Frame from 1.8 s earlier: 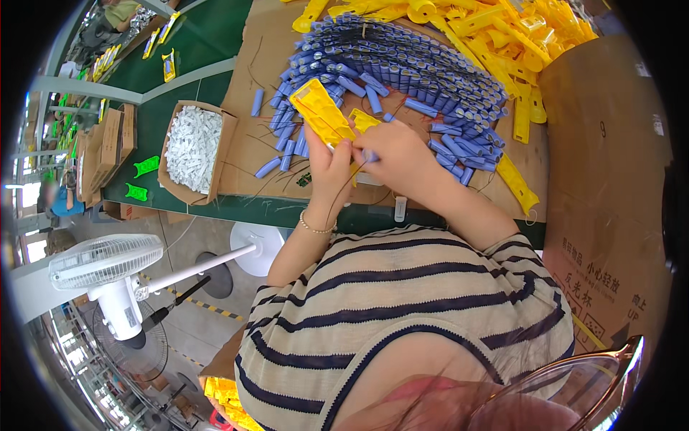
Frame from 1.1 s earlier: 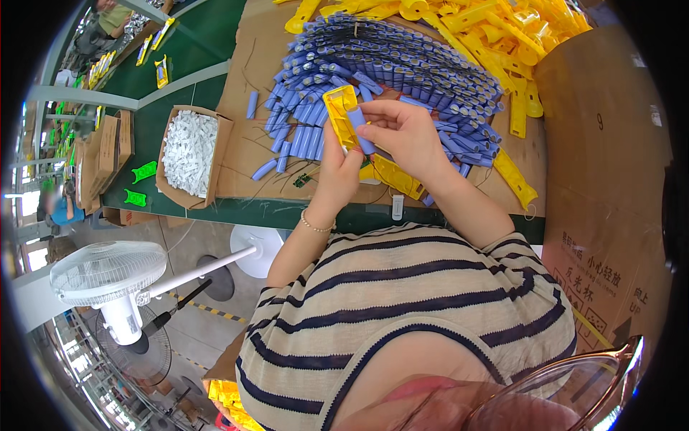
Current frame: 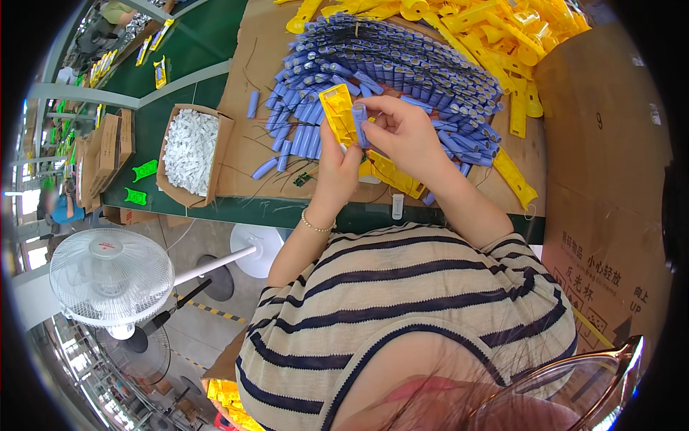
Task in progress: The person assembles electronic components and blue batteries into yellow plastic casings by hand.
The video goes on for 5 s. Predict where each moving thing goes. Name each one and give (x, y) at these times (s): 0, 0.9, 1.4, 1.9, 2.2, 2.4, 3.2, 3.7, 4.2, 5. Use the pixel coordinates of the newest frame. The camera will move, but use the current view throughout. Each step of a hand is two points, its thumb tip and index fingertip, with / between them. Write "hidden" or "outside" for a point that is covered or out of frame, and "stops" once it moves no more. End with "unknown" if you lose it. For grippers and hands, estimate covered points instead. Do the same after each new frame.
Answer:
yellow plastic casing: (347, 129) (354, 132) (356, 142) (360, 149) (365, 146) (386, 152) (380, 151) stops
blue battery: (362, 125) (360, 127) (356, 129) (357, 131) (368, 142) (387, 136) (378, 144) (380, 141) (380, 143) (370, 139)
small white plastic piece: hidden hidden hidden hidden hidden hidden hidden (193, 140) (191, 130) (330, 119)
left hand: (360, 140)/(344, 108) (362, 150)/(352, 111) (364, 157)/(354, 114) (360, 137)/(366, 124) (319, 146)/(318, 136) (196, 131)/(193, 126) (209, 124)/(205, 123) (197, 138)/(193, 131) (188, 132)/(187, 123) (317, 129)/(322, 108)
right hand: (360, 131)/(358, 115) (357, 123)/(357, 116) (357, 111)/(364, 89) (348, 125)/(346, 107) (360, 134)/(358, 109) (376, 119)/(367, 105) (365, 126)/(357, 119) (367, 124)/(359, 115) (366, 127)/(357, 117) (363, 149)/(361, 112)

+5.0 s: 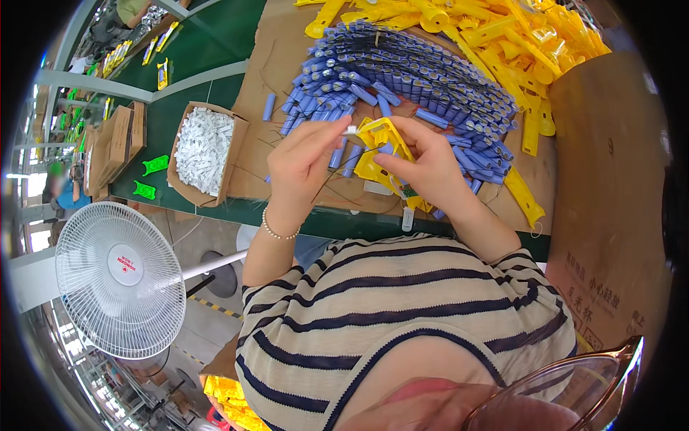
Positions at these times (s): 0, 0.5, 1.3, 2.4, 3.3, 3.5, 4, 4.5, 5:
yellow plastic casing: (396, 162) (396, 164) (402, 177) (402, 182) (388, 190) (294, 84) (221, 46) (209, 45) (209, 45)
blue battery: (388, 152) (382, 156) (392, 168) (395, 169) (376, 180) (277, 87) (218, 49) (207, 48) (207, 48)
small white plastic piece: (350, 130) (374, 139) (375, 131) (369, 136) (354, 153) hidden hidden hidden hidden
left hand: (337, 139)/(343, 119) (358, 147)/(358, 138) (365, 137)/(360, 126) (359, 144)/(371, 132) (350, 162)/(356, 155) (244, 95)/(254, 86) (213, 59)/(213, 60) (227, 68)/(214, 58) (281, 162)/(281, 146)
right hand: (380, 161)/(379, 124) (374, 166)/(376, 126) (376, 164)/(374, 148) (376, 147)/(366, 151) (374, 174)/(372, 147) (524, 175)/(547, 165) (571, 270)/(610, 281) outside outside

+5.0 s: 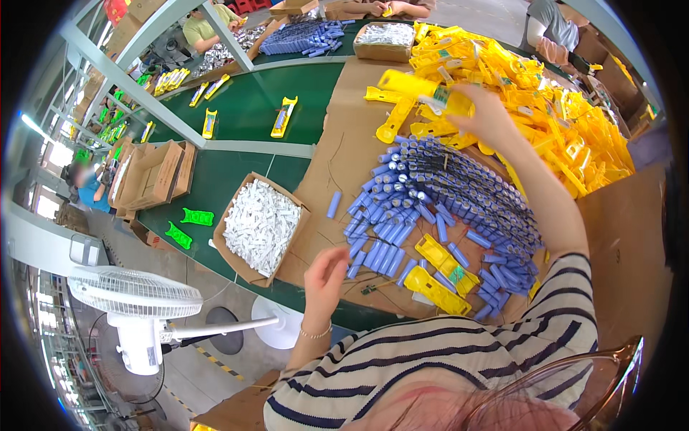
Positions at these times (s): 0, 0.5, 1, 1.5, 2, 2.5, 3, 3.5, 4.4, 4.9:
yellow plastic casing: (425, 93) (382, 243) (353, 245) (392, 247) (407, 261) (367, 244) (407, 250) (434, 273) (443, 282) (439, 270)
white labeled insert: hidden (427, 285) (486, 286) (446, 334) (451, 330) (456, 327) (447, 284) (448, 243) (448, 263) (445, 250)
left hand: (344, 264)/(345, 250) (402, 274)/(391, 212) (365, 271)/(355, 227) (396, 274)/(389, 232) (412, 293)/(412, 243) (376, 273)/(367, 225) (399, 278)/(401, 238) (418, 294)/(433, 263) (431, 284)/(434, 256) (437, 285)/(436, 254)
right hand: (452, 120)/(455, 91) (414, 299)/(418, 254) (479, 289)/(476, 272) (474, 317)/(472, 304) (400, 290)/(399, 255) (452, 316)/(438, 312) (448, 310)/(448, 313) (446, 277)/(442, 276) (451, 282)/(452, 238) (437, 286)/(446, 239)

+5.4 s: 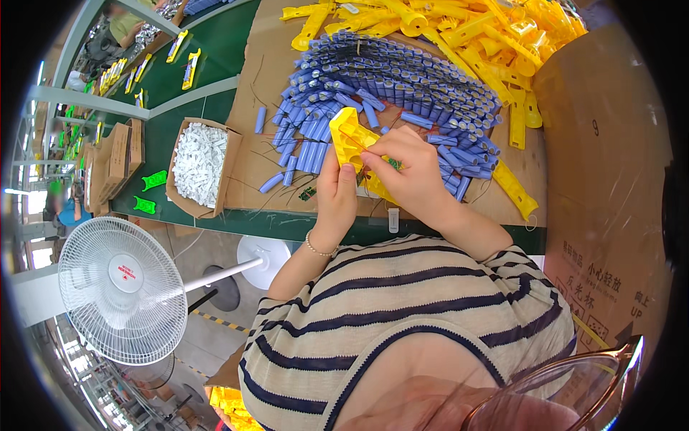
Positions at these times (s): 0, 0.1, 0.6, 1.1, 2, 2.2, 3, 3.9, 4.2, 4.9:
yellow plastic casing: (361, 151) (359, 150) (336, 157) (331, 170) (353, 155) (342, 153) (352, 152) (363, 166) (363, 162) (358, 150)
blue battery: (370, 113) (370, 113) (370, 113) (365, 109) (363, 153) (373, 135) (367, 151) stops
left hand: (350, 161)/(350, 135) (349, 160)/(353, 135) (343, 159)/(338, 138) (335, 172)/(333, 154) (363, 165)/(354, 138) (355, 163)/(346, 138) (366, 168)/(355, 140) (360, 156)/(366, 139) (362, 154)/(366, 140) (369, 166)/(345, 128)
right hand: (367, 160)/(372, 156) (365, 160)/(370, 156) (355, 179)/(359, 175) (372, 121)/(368, 117) (358, 159)/(369, 151) (372, 148)/(372, 133) (366, 155)/(365, 143) (355, 144)/(356, 143) (355, 143)/(357, 142) (363, 151)/(370, 151)

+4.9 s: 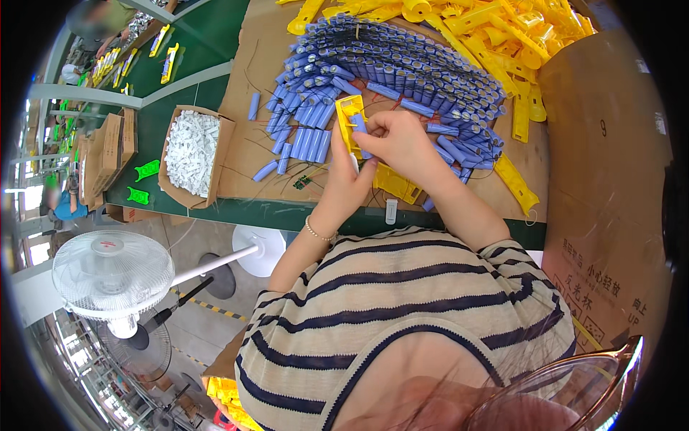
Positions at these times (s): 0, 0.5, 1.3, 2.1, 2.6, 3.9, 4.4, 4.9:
yellow plastic casing: (356, 138) (352, 136) (351, 132) (360, 147) (354, 155) (313, 137) (320, 135) (346, 133)
blue battery: (362, 136) (359, 131) (358, 132) (359, 140) (350, 144) (348, 164) (351, 165) (365, 132)
left hand: (367, 154)/(342, 114) (368, 155)/(340, 112) (365, 154)/(338, 113) (360, 157)/(350, 120) (349, 152)/(346, 127) (305, 146)/(295, 120) (332, 146)/(315, 115) (354, 148)/(344, 116)
right hand: (361, 139)/(368, 139) (356, 132)/(365, 132) (355, 135)/(369, 135) (350, 135)/(343, 127) (339, 130)/(334, 131) (342, 162)/(344, 160) (345, 165)/(352, 161) (365, 140)/(364, 125)

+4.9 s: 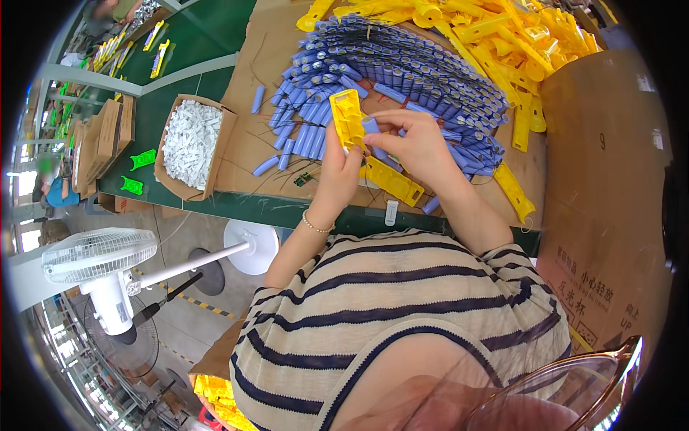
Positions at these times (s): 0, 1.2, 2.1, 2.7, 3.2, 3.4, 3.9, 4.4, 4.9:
yellow plastic casing: (351, 131) (371, 153) (393, 149) (395, 150) (373, 149) (376, 152) stops
blue battery: (371, 131) (372, 140) (397, 140) (397, 139) (365, 143) stops
small white plastic piece: hidden hidden hidden (184, 131) (331, 116) (346, 110) (319, 104) (326, 114) (362, 117)
left hand: (358, 147)/(350, 115) (375, 159)/(377, 130) (196, 123)/(195, 117) (189, 124)/(189, 119) (333, 121)/(328, 99) (348, 121)/(338, 103) (310, 110)/(312, 95) (330, 117)/(329, 99) (353, 128)/(354, 117)
right hand: (371, 140)/(371, 125) (355, 131)/(360, 118) (390, 133)/(381, 116) (391, 131)/(384, 120) (353, 153)/(362, 122) (354, 154)/(364, 125) (361, 151)/(362, 126) stops

